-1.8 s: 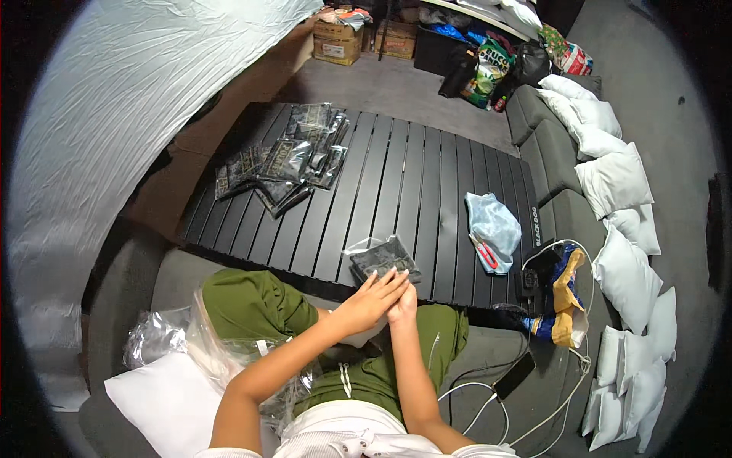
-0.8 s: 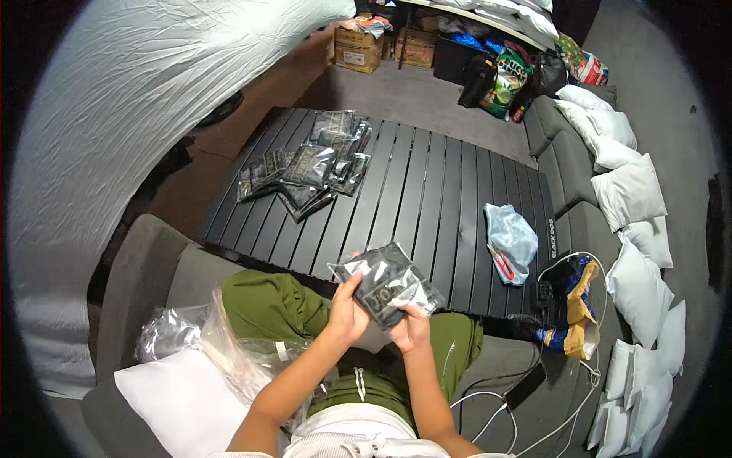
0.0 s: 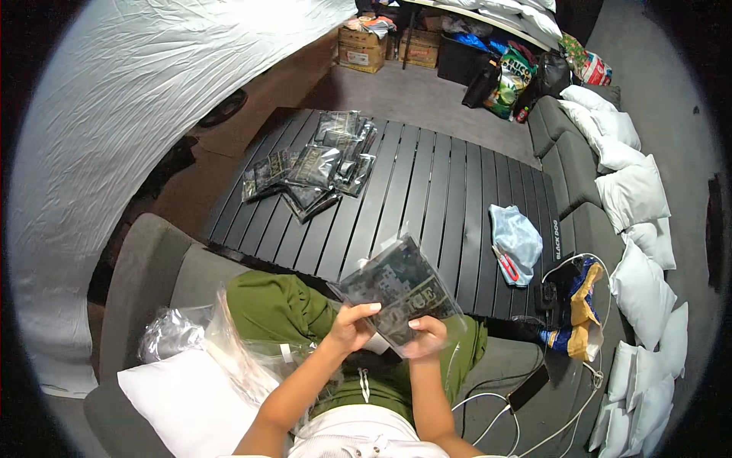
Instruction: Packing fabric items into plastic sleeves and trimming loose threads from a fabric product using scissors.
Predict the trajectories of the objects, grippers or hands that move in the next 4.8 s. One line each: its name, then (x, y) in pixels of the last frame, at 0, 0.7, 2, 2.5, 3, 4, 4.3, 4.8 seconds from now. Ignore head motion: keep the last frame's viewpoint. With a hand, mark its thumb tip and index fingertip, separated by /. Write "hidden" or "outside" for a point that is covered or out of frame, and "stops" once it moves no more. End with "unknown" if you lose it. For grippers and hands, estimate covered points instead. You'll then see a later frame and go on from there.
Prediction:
camouflage POLICE fabric in clear plastic sleeve: (398, 293) (401, 287) (412, 303) (421, 302) (415, 287) (401, 294) stops
left hand: (370, 305)/(382, 284) (380, 300)/(391, 286) (367, 301)/(355, 273) (410, 279)/(416, 278) (397, 258)/(405, 259) (402, 265)/(406, 261) (405, 268)/(410, 262) (396, 267)/(401, 262)
right hand: (414, 324)/(403, 289) (408, 310)/(401, 285) (447, 310)/(447, 299) (457, 276)/(446, 272) (452, 264)/(438, 264) (410, 259)/(412, 256) (416, 256)/(418, 254) (414, 262)/(417, 256)

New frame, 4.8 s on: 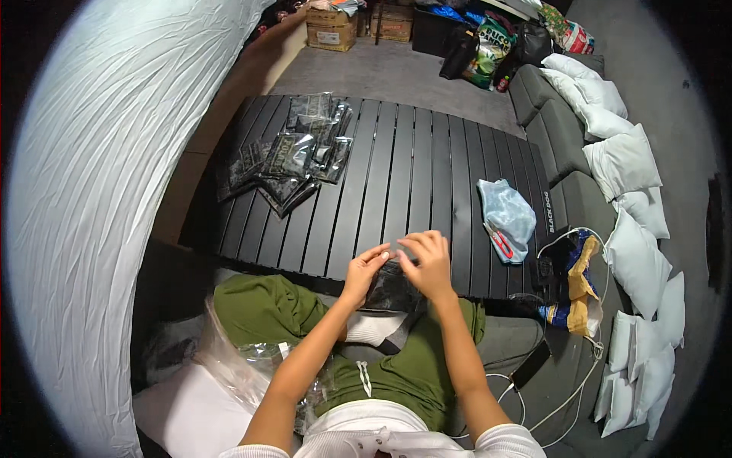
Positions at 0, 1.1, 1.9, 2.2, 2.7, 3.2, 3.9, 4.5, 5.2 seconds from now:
camouflage POLICE fabric in clear plastic sleeve: (392, 286) (390, 272) (384, 265) (383, 267) (386, 266) stops
left hand: (385, 255)/(390, 249) (370, 239)/(374, 234) (361, 230)/(358, 233) (360, 229)/(359, 232) (360, 226)/(362, 227) (361, 223)/(362, 224) (358, 227)/(360, 226) (356, 239)/(356, 237) (353, 245)/(356, 242)
right hand: (405, 250)/(407, 243) (506, 230)/(504, 228) (422, 229)/(425, 236) (410, 235)/(410, 238) (416, 230)/(413, 233) (417, 228)/(414, 229) (419, 229)/(417, 230) (420, 239)/(419, 238) (418, 251)/(417, 244)

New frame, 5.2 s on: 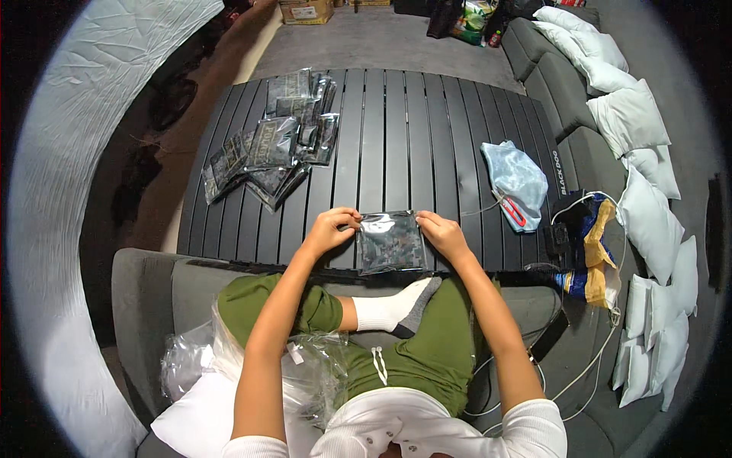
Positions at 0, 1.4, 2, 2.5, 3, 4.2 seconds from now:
camouflage POLICE fabric in clear plastic sleeve: (391, 242) (395, 238) (418, 215) (412, 221) (412, 219) (424, 254)
left hand: (353, 228)/(356, 225) (367, 213)/(358, 209) (348, 238)/(354, 228) (404, 214)/(400, 192) (401, 214)/(396, 191) (382, 243)/(397, 240)
right hand: (423, 227)/(421, 220) (422, 215)/(427, 205) (473, 248)/(471, 240) (422, 221)/(429, 197) (422, 221)/(430, 196) (477, 252)/(465, 240)

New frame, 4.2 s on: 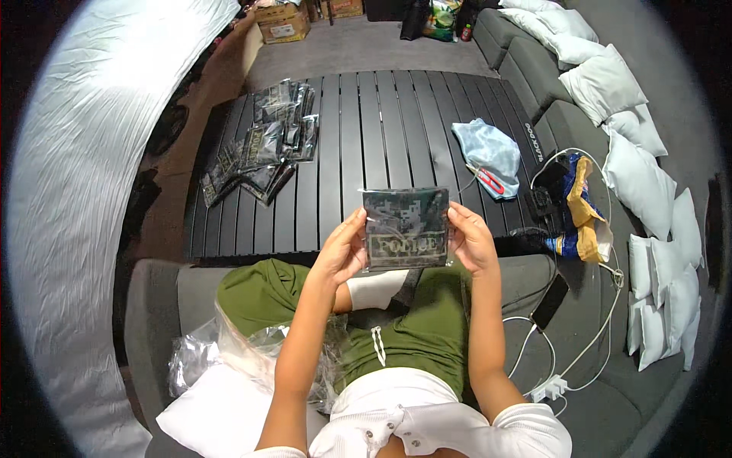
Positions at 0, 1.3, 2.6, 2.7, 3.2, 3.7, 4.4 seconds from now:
camouflage POLICE fabric in clear plastic sleeve: (406, 228) (297, 133) (225, 130) stops
red-handled thread snips: (487, 180) (487, 180) (487, 180) (487, 180) (484, 195) (529, 234) (502, 208)
light blue fabric with dark trim: (488, 151) (488, 151) (488, 151) (488, 151) (488, 151) (490, 164) (472, 84)
thin clear adhesive backing strip: (467, 187) (467, 187) (467, 187) (469, 191) (478, 212) (486, 233) hidden
left hand: (359, 212)/(373, 209) (264, 141)/(272, 136) (330, 260)/(324, 246) (395, 224)/(384, 203) (465, 182)/(459, 169) (457, 146)/(450, 141) (471, 6)/(459, 6)
right hand: (451, 212)/(439, 204) (446, 210)/(435, 202) (416, 217)/(409, 217) (446, 191)/(442, 189) (486, 198)/(493, 198) (522, 230)/(537, 226) (497, 219)/(508, 209)

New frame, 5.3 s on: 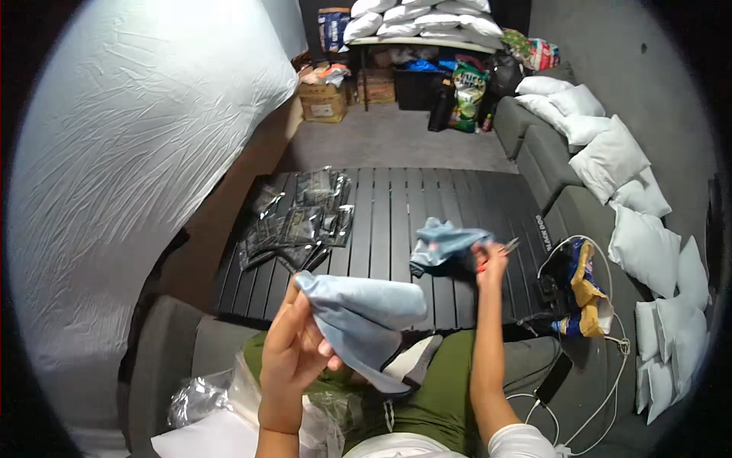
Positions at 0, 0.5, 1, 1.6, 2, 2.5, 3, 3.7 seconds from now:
red-handled thread snips: (494, 256) hidden hidden (488, 349) (479, 362) (468, 379) (444, 370) (422, 360)
light blue fabric with dark trim: (360, 317) (382, 295) (387, 287) (436, 349) (451, 363) (427, 376) (426, 359) (466, 349)
light blue fabric with dark trim: (447, 243) (479, 250) stops
left hand: (304, 292)/(316, 278) (361, 268)/(365, 266) (355, 309)/(361, 308) (418, 346)/(419, 318) (439, 398)/(451, 394) (394, 417)/(401, 402) (356, 327)/(356, 320) (399, 348)/(393, 341)
right hand: (490, 243)/(494, 249) (392, 336)/(389, 330) (383, 351)/(397, 342) (459, 359)/(480, 366) (470, 405)/(492, 413) (450, 402)/(474, 385) (482, 349)/(493, 342) (433, 362)/(434, 358)

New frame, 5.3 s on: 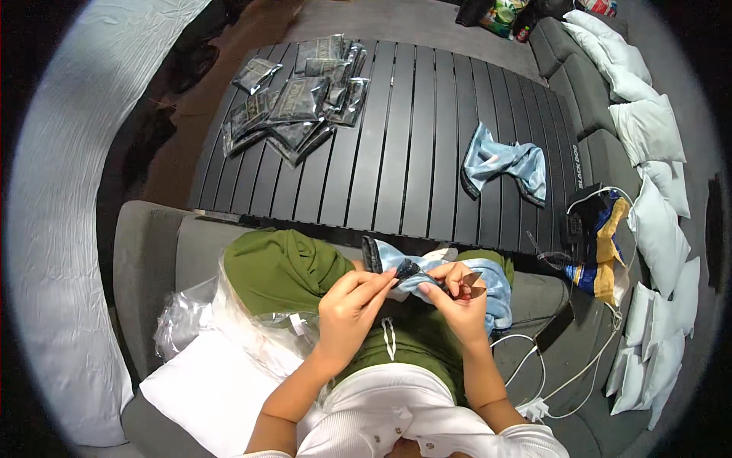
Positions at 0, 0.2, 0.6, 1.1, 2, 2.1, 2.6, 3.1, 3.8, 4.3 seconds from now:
red-handled thread snips: (467, 284) (473, 290) (468, 322) (478, 325) (443, 321) (444, 322) (454, 323) (446, 323) (466, 317) (489, 307)
light blue fabric with dark trim: (448, 275) (451, 276) (460, 285) (455, 283) (464, 291) (464, 291) (462, 290) (462, 291) (460, 292) (450, 288)
left hand: (385, 288)/(386, 275) (391, 295)/(390, 285) (412, 312)/(413, 278) (409, 308)/(414, 288) (418, 326)/(413, 292) (419, 326)/(412, 291) (416, 323)/(410, 290) (417, 325)/(414, 297) (417, 327)/(412, 299) (409, 326)/(410, 293)
right hand: (424, 290)/(452, 295) (429, 294)/(458, 302) (429, 318)/(462, 321) (456, 326)/(473, 316) (430, 336)/(447, 329) (430, 335)/(449, 330) (442, 328)/(457, 331) (434, 336)/(452, 331) (448, 332)/(464, 335) (466, 308)/(480, 303)

